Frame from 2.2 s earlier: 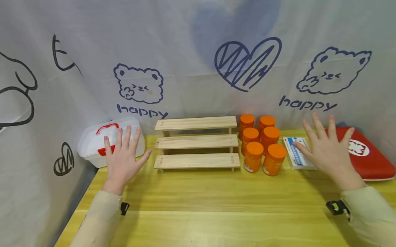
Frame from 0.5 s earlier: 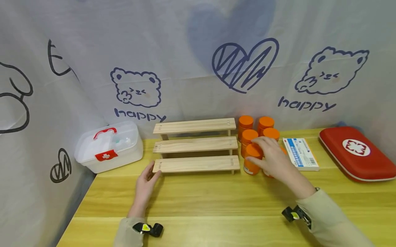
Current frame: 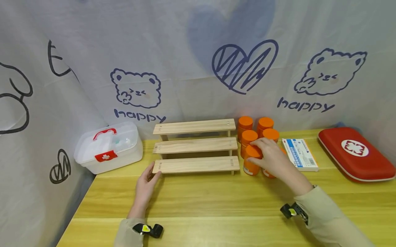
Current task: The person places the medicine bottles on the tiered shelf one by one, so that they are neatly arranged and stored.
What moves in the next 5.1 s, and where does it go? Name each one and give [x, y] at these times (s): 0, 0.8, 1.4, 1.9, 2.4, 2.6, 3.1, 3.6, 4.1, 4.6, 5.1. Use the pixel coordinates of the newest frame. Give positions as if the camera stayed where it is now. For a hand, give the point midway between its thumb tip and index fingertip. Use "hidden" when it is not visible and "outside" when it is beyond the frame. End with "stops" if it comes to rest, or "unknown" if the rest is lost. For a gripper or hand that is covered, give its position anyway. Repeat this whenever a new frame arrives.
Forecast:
orange medicine bottle: [252, 161] [251, 157] [223, 137] [186, 123] [175, 118] stops
orange medicine bottle: [269, 173] [269, 173] [269, 173] [269, 173] [269, 173] [269, 173] [269, 173] [269, 173] [267, 164] stops
right hand: [245, 150] [243, 147] [214, 127] [177, 113] [168, 108] [168, 108] [189, 116] [228, 137] [259, 150] [263, 154] [261, 153]

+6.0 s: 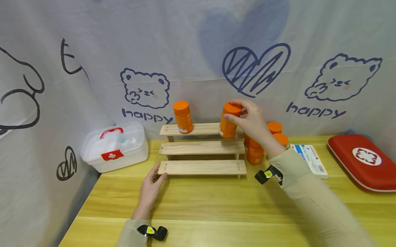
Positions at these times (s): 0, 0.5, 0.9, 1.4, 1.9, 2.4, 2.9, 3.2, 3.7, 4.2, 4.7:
orange medicine bottle: [230, 120] [222, 116] stops
orange medicine bottle: [255, 152] [255, 152] [255, 152] [255, 152] [254, 150] [254, 150] [253, 151] [253, 151] [254, 149] [239, 141] [186, 140]
right hand: [224, 110] [214, 106] [215, 107] [233, 122] [246, 139] [248, 142] [247, 141] [245, 142] [248, 138] [232, 132] [182, 132]

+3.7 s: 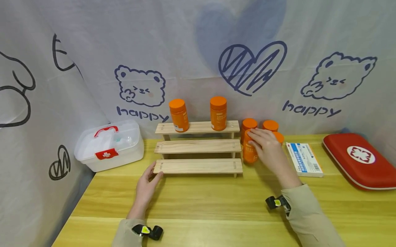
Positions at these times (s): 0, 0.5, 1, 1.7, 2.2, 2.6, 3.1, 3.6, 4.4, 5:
orange medicine bottle: [250, 148] [235, 140] [182, 139] [177, 136] stops
orange medicine bottle: [278, 139] [278, 139] [278, 139] [278, 139] [278, 139] [278, 139] [275, 147] [275, 147] [268, 144] [231, 135]
right hand: [244, 136] [228, 130] [178, 130] [177, 131] [224, 139] [254, 136] [266, 137] [266, 138] [261, 135] [229, 128]

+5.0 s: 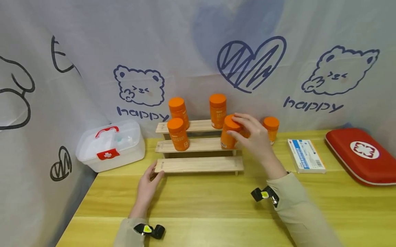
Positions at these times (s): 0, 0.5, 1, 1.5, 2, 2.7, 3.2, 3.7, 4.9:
orange medicine bottle: [230, 132] [217, 135] [219, 131] stops
orange medicine bottle: [249, 129] [249, 129] [249, 129] [248, 130] [247, 130] [253, 125] [251, 120] [196, 146] [176, 155]
right hand: [229, 126] [214, 127] [242, 122] [241, 129] [242, 126] [248, 116] [247, 110] [193, 141] [238, 127]

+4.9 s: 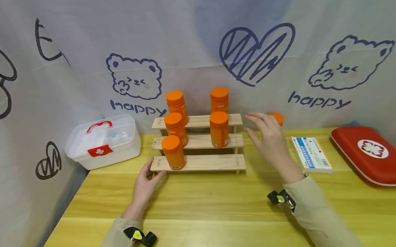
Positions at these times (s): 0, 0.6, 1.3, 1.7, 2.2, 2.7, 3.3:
orange medicine bottle: [277, 119] [272, 128] [268, 130] [259, 128] [246, 129] [222, 150] [221, 152]
right hand: [241, 123] [265, 121] [264, 124] [255, 121] [245, 125] [220, 145] [218, 148]

